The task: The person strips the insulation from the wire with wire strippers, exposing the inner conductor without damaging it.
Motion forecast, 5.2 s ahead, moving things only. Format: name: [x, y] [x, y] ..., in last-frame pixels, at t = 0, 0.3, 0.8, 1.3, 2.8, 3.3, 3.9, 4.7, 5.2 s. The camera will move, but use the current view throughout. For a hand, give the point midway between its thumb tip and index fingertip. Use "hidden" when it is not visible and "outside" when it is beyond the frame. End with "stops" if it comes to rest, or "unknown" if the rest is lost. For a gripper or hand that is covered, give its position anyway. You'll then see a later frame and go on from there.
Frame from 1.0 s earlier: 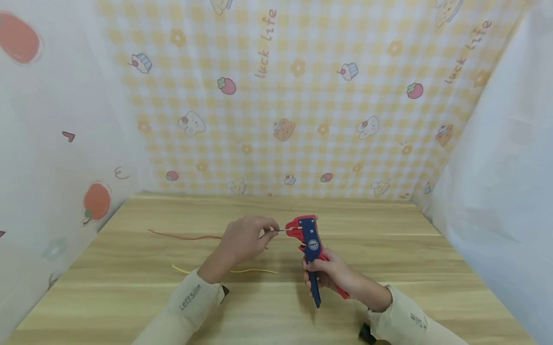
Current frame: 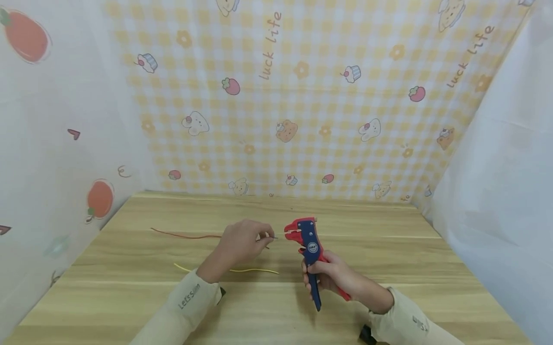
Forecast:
blue wire: [272, 238] [269, 242] [267, 245] [265, 252] [264, 261] [264, 261] [257, 259] stops
left hand: [271, 242] [267, 248] [265, 249] [263, 256] [260, 264] [260, 260] [259, 252] [253, 244] [251, 245]

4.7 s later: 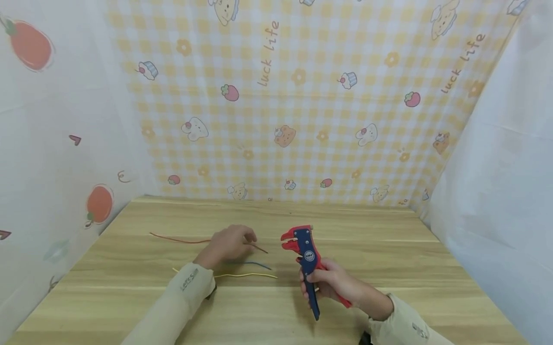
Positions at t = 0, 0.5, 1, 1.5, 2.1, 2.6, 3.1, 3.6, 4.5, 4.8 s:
red wire: [209, 241] [209, 241] [209, 241] [210, 241] [211, 240] [215, 241] [219, 239] [224, 238] stops
left hand: [252, 248] [250, 249] [246, 253] [245, 251] [249, 249] [255, 248] [260, 244] [264, 240] [271, 235] [272, 235]

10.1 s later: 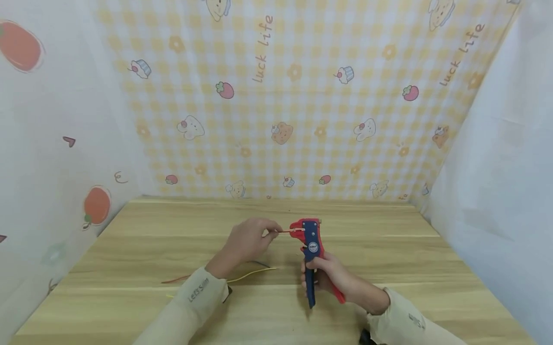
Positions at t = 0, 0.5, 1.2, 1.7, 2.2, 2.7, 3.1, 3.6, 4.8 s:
red wire: [227, 257] [220, 253] [216, 254] [214, 255] [211, 256] [211, 258] [210, 258] [209, 260] [204, 262]
left hand: [277, 236] [272, 236] [266, 237] [263, 237] [260, 239] [260, 242] [260, 246] [258, 253] [258, 254]

